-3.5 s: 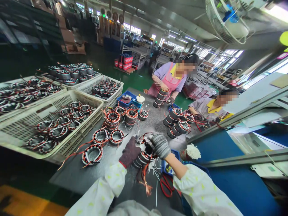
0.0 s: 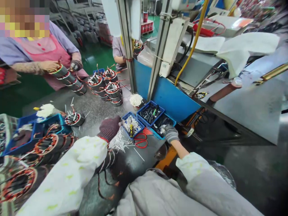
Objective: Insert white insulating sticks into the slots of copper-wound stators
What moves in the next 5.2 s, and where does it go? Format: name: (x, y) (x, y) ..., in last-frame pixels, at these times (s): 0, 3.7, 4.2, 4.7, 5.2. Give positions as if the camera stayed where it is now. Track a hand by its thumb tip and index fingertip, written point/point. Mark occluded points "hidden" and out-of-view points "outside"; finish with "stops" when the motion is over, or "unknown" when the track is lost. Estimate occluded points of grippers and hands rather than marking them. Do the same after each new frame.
left hand: (121, 122)/(118, 122) (94, 178)/(87, 179) (93, 176)/(88, 177) (92, 176)/(88, 175) (77, 177)/(80, 174)
right hand: (159, 130)/(159, 130) (85, 176)/(88, 172) (82, 164)/(84, 160) (78, 163)/(89, 161) (99, 158)/(100, 156)

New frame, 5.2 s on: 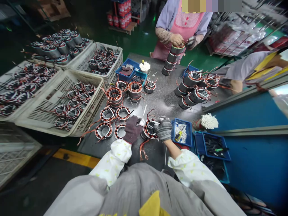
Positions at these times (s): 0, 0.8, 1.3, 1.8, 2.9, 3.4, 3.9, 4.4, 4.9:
copper-wound stator with red leads: (151, 128) (151, 130) (153, 123) (166, 129) (157, 128) stops

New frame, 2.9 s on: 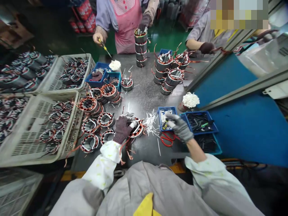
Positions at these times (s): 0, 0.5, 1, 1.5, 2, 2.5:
left hand: (134, 122)/(134, 120) (134, 122)/(133, 120) (134, 122)/(133, 120) (143, 124)/(142, 127) (134, 121)/(134, 120) (134, 121)/(133, 119)
right hand: (169, 122)/(167, 118) (151, 119)/(148, 118) (148, 119)/(146, 119) (146, 125)/(144, 124) (149, 119)/(147, 119) (147, 118)/(146, 119)

